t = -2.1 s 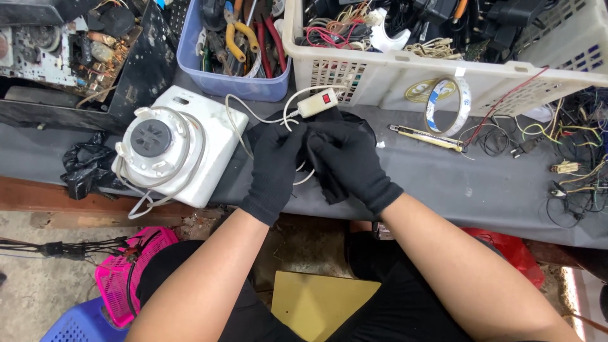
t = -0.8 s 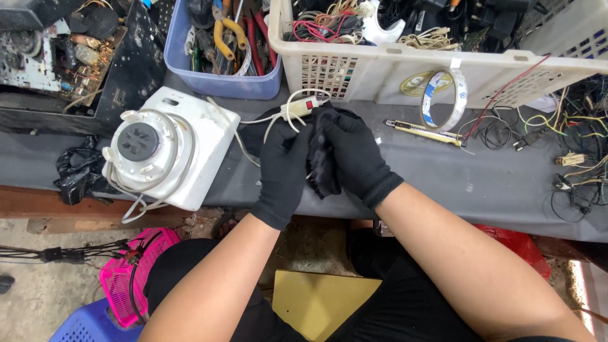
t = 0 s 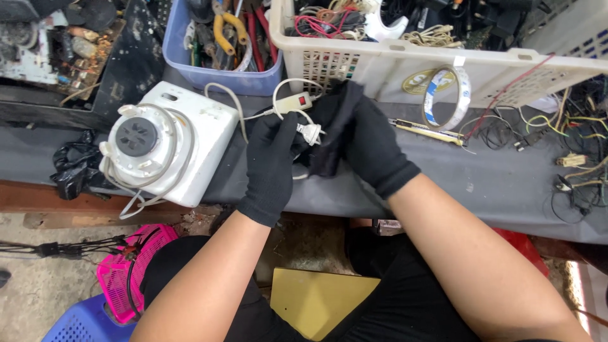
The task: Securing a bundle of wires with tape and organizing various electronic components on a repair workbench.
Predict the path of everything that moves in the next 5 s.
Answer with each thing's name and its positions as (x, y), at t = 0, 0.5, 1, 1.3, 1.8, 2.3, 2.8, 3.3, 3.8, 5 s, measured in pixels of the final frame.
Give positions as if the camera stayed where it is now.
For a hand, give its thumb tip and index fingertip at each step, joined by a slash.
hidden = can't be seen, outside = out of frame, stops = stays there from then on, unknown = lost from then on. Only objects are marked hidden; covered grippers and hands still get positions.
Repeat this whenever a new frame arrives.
black cloth: (336, 128) (335, 147) (333, 146) (338, 139) (343, 125) (335, 135) (343, 149) (341, 150) (334, 143) (340, 141)
left hand: (294, 114)/(294, 119) (284, 115)/(289, 115) (304, 118)/(304, 114) (295, 117)/(294, 113) (286, 115)/(293, 123) (321, 128)/(317, 122) (303, 106)/(300, 108) (295, 103)/(290, 87) (289, 115)/(294, 97) (311, 137)/(314, 126)
right hand: (335, 103)/(331, 103) (342, 103)/(351, 128) (334, 116)/(346, 133) (360, 101)/(361, 118) (354, 139)/(360, 96) (341, 99)/(338, 101) (337, 111)/(324, 120) (324, 102)/(313, 109) (297, 144)/(309, 132) (311, 141)/(313, 123)

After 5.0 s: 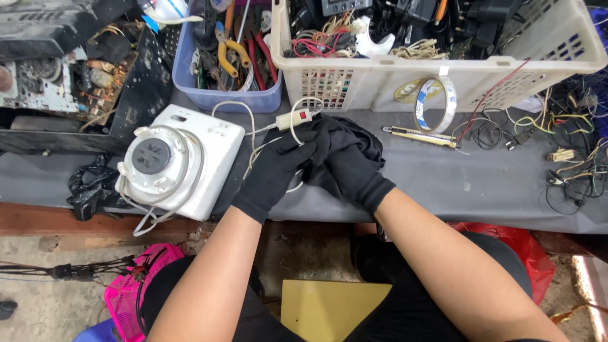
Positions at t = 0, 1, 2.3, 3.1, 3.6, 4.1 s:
left hand: (312, 144)/(315, 134) (302, 134)/(302, 125) (309, 133)/(304, 118) (305, 145)/(300, 125) (306, 148)/(297, 128) (299, 150)/(291, 129)
right hand: (313, 148)/(314, 132) (329, 133)/(323, 127) (318, 140)/(317, 159) (305, 143)/(306, 159) (296, 154)/(301, 172) (295, 136)/(292, 148)

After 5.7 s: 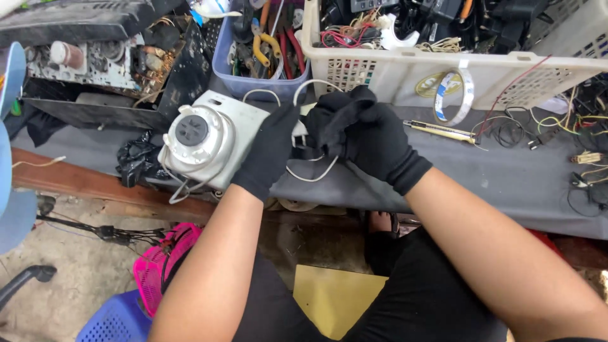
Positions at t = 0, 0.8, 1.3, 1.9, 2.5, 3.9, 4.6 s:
white power cord with inline red switch: (303, 116) (280, 121) (287, 126) (310, 116) (306, 113) (293, 114) (312, 113)
black cloth: (334, 119) (353, 122) (356, 124) (344, 110) (338, 114) (327, 128) (346, 122)
left hand: (300, 105)/(305, 95) (303, 140)/(287, 102) (299, 152)/(293, 136) (301, 188)/(311, 175) (331, 139)/(323, 161) (333, 182)/(323, 192) (334, 192)/(323, 205)
right hand: (354, 118)/(322, 107) (308, 121)/(308, 125) (319, 109)/(324, 99) (345, 87)/(343, 91) (336, 100)/(333, 109) (316, 110)/(305, 114) (326, 96)/(324, 102)

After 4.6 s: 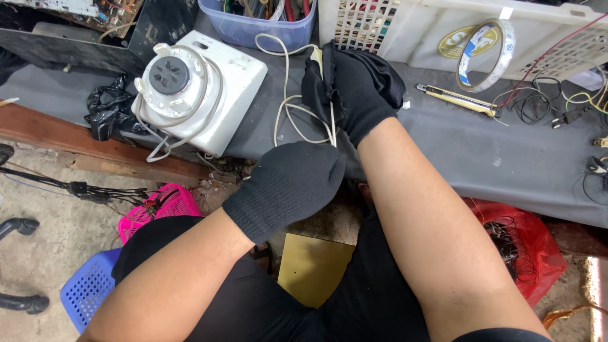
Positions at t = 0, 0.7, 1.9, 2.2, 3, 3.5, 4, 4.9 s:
white power cord with inline red switch: (315, 65) (314, 72) (319, 88) (317, 88) (311, 98) (309, 86) (308, 95) (309, 96)
black cloth: (353, 82) (369, 62) (374, 87) (366, 88) (352, 83) (345, 82) (352, 83) (354, 78)
left hand: (335, 161)/(321, 175) (329, 82)/(335, 77) (329, 102)/(316, 81) (330, 94)/(320, 88) (315, 104)/(317, 98) (316, 100)/(312, 90) stops
right hand: (332, 48)/(330, 54) (335, 68)/(332, 55) (359, 101)/(364, 95) (320, 103)/(329, 89) (302, 95)/(311, 83) (297, 96)/(307, 83) (300, 90)/(308, 79) (294, 87)/(302, 76)

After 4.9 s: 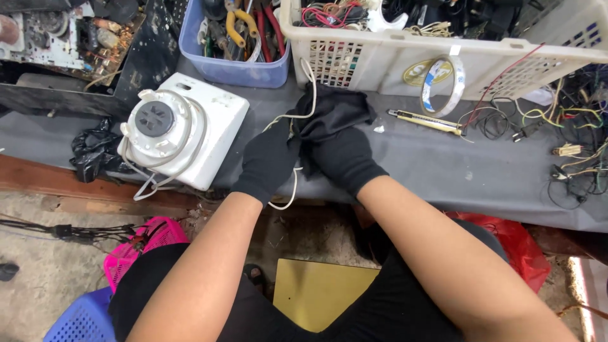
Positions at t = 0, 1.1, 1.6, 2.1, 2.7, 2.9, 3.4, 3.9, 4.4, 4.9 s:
white power cord with inline red switch: (293, 128) (300, 119) (308, 115) (300, 126) (298, 121) (303, 127) (310, 129) (299, 128) (312, 124) (311, 126)
black cloth: (333, 114) (334, 121) (340, 115) (334, 125) (332, 122) (338, 117) (350, 115) (338, 121) (348, 116) (348, 121)
left hand: (304, 133)/(293, 122) (306, 133)/(297, 122) (310, 129)/(295, 135) (305, 148)/(303, 141) (303, 140)/(295, 140) (316, 131)/(301, 130) (317, 135)/(305, 130) (307, 141)/(303, 133) (320, 131)/(309, 132) (301, 132)/(305, 121)
right hand: (278, 125)/(285, 114) (294, 118)/(297, 107) (307, 120)/(309, 111) (304, 129)/(306, 120) (305, 124)/(306, 116) (309, 114)/(310, 107) (333, 106)/(331, 99) (320, 120)/(318, 113) (339, 108)/(335, 102) (341, 105)/(337, 99)

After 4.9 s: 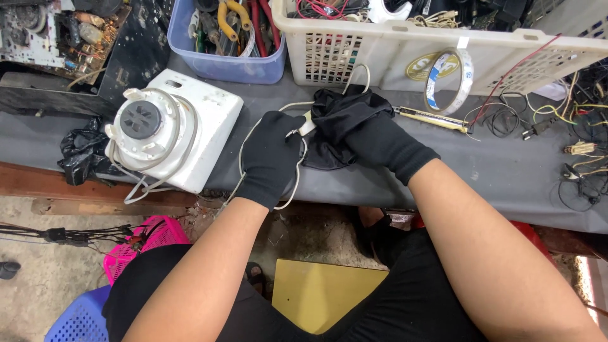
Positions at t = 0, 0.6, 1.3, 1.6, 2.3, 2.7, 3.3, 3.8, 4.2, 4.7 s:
white power cord with inline red switch: (307, 124) (292, 135) (290, 137) (291, 136) (290, 133) (292, 136) (291, 136) (308, 128) (310, 122) (284, 107)
black cloth: (346, 119) (332, 130) (325, 127) (330, 134) (330, 132) (329, 129) (323, 126) (345, 128) (358, 119) (357, 92)
left hand: (297, 131)/(300, 120) (298, 140)/(298, 123) (303, 138)/(297, 130) (301, 139)/(297, 131) (300, 136)/(299, 127) (302, 135)/(299, 130) (300, 136)/(296, 133) (312, 140)/(304, 139) (315, 130)/(302, 129) (272, 93)/(267, 131)
right hand: (338, 103)/(334, 96) (310, 134)/(308, 125) (296, 132)/(294, 124) (301, 138)/(298, 130) (309, 145)/(305, 136) (305, 141)/(301, 134) (305, 137)/(301, 130) (360, 124)/(351, 119) (376, 108)/(366, 105) (375, 86)/(349, 77)

